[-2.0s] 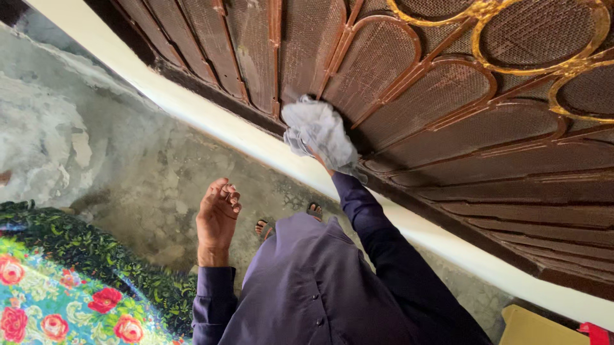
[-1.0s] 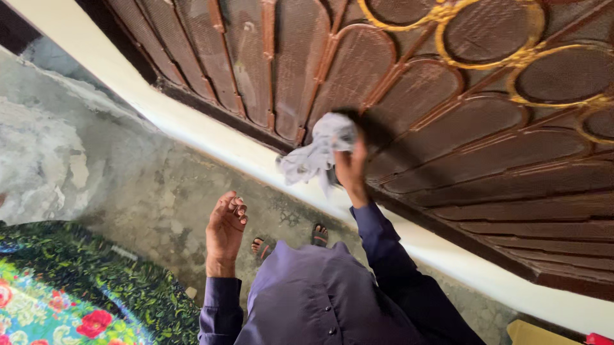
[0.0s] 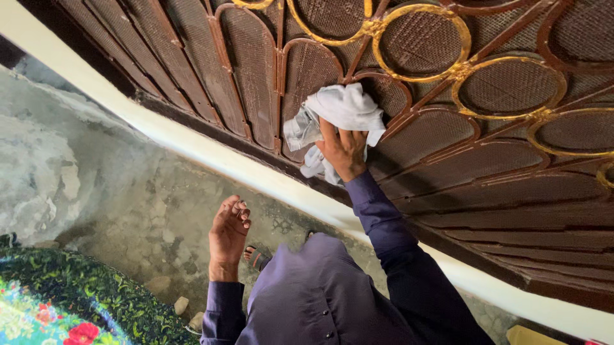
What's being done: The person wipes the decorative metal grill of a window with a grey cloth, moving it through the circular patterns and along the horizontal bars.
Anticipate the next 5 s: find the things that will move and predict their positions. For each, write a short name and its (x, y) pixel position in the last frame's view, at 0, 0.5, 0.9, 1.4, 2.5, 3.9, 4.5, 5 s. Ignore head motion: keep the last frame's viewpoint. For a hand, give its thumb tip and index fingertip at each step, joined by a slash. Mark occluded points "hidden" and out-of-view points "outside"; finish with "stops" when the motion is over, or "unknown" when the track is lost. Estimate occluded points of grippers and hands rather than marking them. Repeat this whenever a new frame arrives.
grey cloth: (338, 115) (317, 145) (315, 166) (306, 177) (346, 153) (395, 184) (434, 167) (393, 176)
left hand: (226, 207)/(236, 198) (232, 208)/(243, 199) (233, 207)/(244, 198) (232, 206)/(242, 196) (231, 204)/(242, 195) (230, 201)/(240, 193) (233, 195)/(244, 187) (244, 190)/(255, 184)
right hand: (323, 138)/(322, 110) (312, 162)/(309, 145) (311, 178)/(303, 166) (313, 192)/(310, 173) (343, 151)/(355, 138) (415, 214)/(440, 206) (407, 149)/(435, 133) (371, 171)/(391, 155)

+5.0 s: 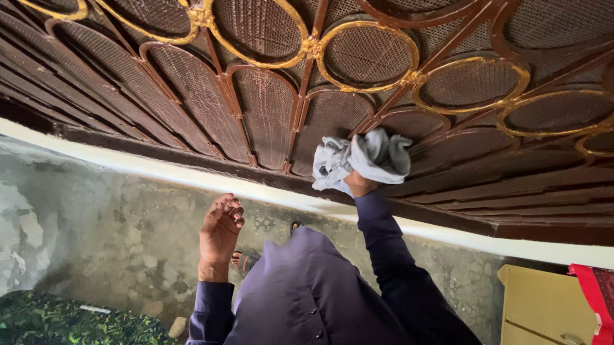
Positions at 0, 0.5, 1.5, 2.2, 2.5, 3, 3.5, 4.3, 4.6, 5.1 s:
grey cloth: (363, 159) (337, 174) (322, 191) (317, 197) (309, 202) (331, 173) (336, 119) (322, 142) (311, 159) (315, 183)
left hand: (218, 206)/(228, 198) (222, 209)/(232, 199) (234, 222)/(242, 209) (198, 255)/(208, 241) (180, 264)/(190, 250) (178, 273)/(188, 260) (186, 247)/(197, 233) (232, 230)/(241, 219) (236, 229)/(245, 217) (254, 222)/(263, 211)
right hand: (341, 158)/(356, 140) (326, 181)/(325, 159) (315, 203)/(311, 187) (308, 203)/(305, 192) (305, 206)/(308, 192) (343, 167)/(363, 149) (315, 112)/(344, 83) (301, 141)/(301, 125) (298, 165)/(298, 150) (296, 190)/(297, 178)

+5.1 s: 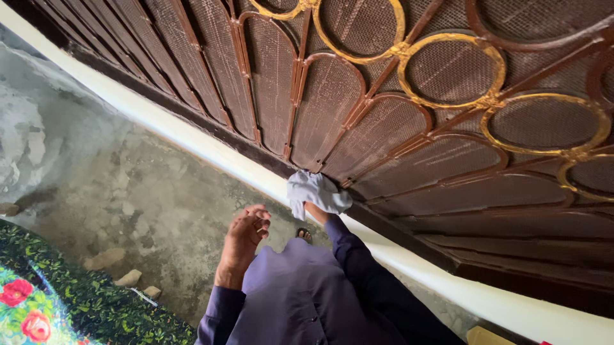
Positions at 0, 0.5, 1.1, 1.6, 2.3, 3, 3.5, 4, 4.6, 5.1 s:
grey cloth: (317, 193) (307, 192) (277, 213) (268, 159) (295, 115) (293, 134) (297, 104) (288, 147) (292, 135) (287, 110)
left hand: (251, 215)/(262, 208) (257, 214)/(247, 190) (248, 222)/(255, 234) (315, 192)/(319, 180) (340, 125)/(327, 97) (328, 144)/(315, 123) (340, 104)/(324, 77) (317, 149)/(306, 134) (321, 132)/(309, 119) (327, 115)/(316, 100)
right hand: (296, 194)/(301, 183) (310, 173)/(289, 180) (310, 156)/(295, 172) (348, 189)/(329, 200) (351, 192)/(332, 203) (343, 192)/(325, 206) (345, 191)/(327, 204) (342, 192)/(325, 207) (338, 194)/(322, 209) (327, 198)/(318, 199)

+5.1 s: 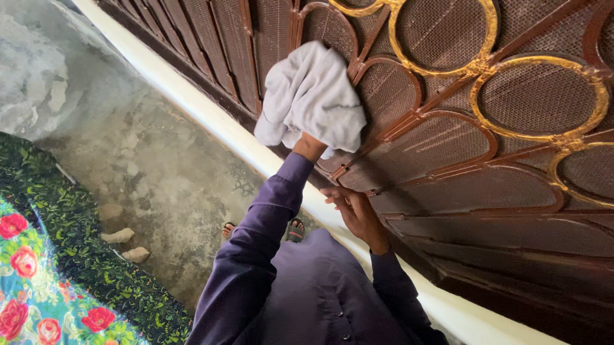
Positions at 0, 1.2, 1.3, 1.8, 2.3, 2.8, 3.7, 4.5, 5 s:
grey cloth: (311, 98) (289, 139) (291, 121) (287, 47) (306, 63) (304, 72) (293, 83) (276, 130) (277, 134)
left hand: (349, 110)/(341, 94) (308, 128)/(299, 117) (309, 113)/(299, 100) (319, 47)/(309, 30) (319, 50)/(312, 34) (324, 64)/(316, 52) (304, 74)/(297, 69) (288, 111)/(284, 108) (295, 128)/(289, 130)
right hand: (334, 192)/(324, 191) (320, 204)/(312, 202) (319, 205)/(313, 203) (329, 205)/(318, 204) (329, 204)/(318, 204) (335, 201)/(322, 199) (324, 220)/(313, 220) (313, 228)/(303, 226) (319, 221)/(310, 219)

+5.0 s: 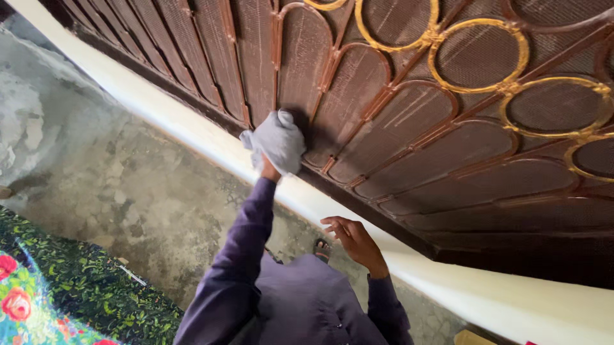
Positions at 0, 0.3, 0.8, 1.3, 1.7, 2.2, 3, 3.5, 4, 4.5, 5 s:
grey cloth: (276, 142) (319, 105) (332, 104) (313, 138) (305, 158) (306, 171) (359, 108) (343, 149) (325, 165) (315, 181) (334, 178)
left hand: (293, 133)/(288, 135) (341, 122)/(334, 121) (357, 110)/(349, 107) (335, 128)/(327, 123) (327, 148)/(318, 142) (333, 168)/(325, 158) (380, 135)/(374, 116) (366, 158)/(361, 136) (348, 179)/(342, 157) (341, 197)/(335, 174) (347, 209)/(347, 186)
right hand: (332, 221)/(322, 220) (345, 214)/(333, 214) (354, 209)/(343, 210) (353, 209)/(343, 211) (354, 211)/(342, 213) (350, 217)/(340, 218) (356, 214)/(346, 213) (353, 213)/(344, 213) (348, 216)/(341, 215) (354, 218)/(345, 217) (336, 227)/(333, 220)

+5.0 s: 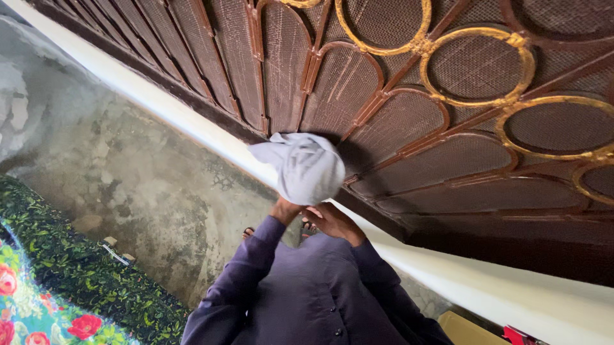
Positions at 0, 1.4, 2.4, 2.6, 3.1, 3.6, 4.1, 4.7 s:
grey cloth: (305, 167) (382, 163) (335, 188) (335, 190) (437, 185) (426, 190) (395, 179) (372, 180)
left hand: (318, 198)/(318, 174) (269, 191)/(274, 183) (247, 198)/(250, 190) (240, 199)/(244, 192) (245, 199)/(250, 193) (246, 206)/(252, 199) (278, 203)/(281, 197) (272, 212)/(274, 206)
right hand: (303, 215)/(303, 208) (356, 143)/(360, 131) (319, 177)/(320, 171) (317, 174)/(318, 169) (420, 165)/(432, 158) (405, 165)/(416, 156) (369, 163)/(375, 152) (354, 170)/(348, 157)

